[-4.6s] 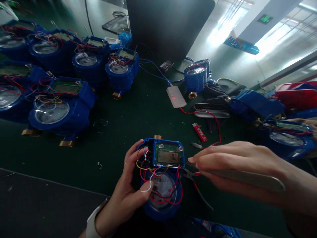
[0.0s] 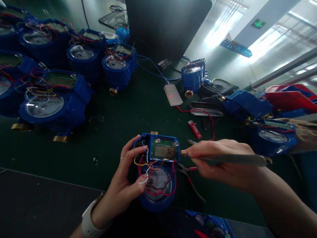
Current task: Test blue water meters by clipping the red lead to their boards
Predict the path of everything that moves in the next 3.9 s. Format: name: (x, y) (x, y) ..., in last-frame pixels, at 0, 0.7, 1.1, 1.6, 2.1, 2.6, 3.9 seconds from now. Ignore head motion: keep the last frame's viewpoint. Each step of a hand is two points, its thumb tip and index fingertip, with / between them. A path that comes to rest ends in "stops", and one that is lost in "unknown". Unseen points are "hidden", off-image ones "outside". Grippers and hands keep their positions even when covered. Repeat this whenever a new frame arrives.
metal tweezers: (225, 159) (225, 143) (224, 135) (188, 147) (192, 147) (191, 149) (184, 147)
red test lead with connector: (212, 122) (212, 122) (212, 122) (212, 122) (218, 120) (230, 113) (215, 107)

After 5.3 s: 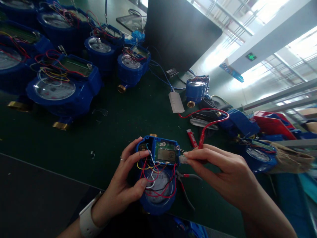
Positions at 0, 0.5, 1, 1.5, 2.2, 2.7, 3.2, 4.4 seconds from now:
red test lead with connector: (220, 120) (220, 120) (224, 126) (227, 130) (224, 134) (224, 135) (223, 132) (221, 127)
left hand: (146, 176)/(149, 155) (145, 176)/(149, 155) (151, 174)/(143, 138) (170, 162)/(170, 143) stops
right hand: (190, 161)/(185, 161) (191, 160)/(185, 161) (184, 160)/(184, 154) (190, 158)/(187, 153) (186, 162)/(186, 156) (187, 163)/(186, 158) (184, 161)/(184, 154) (181, 161)/(180, 159)

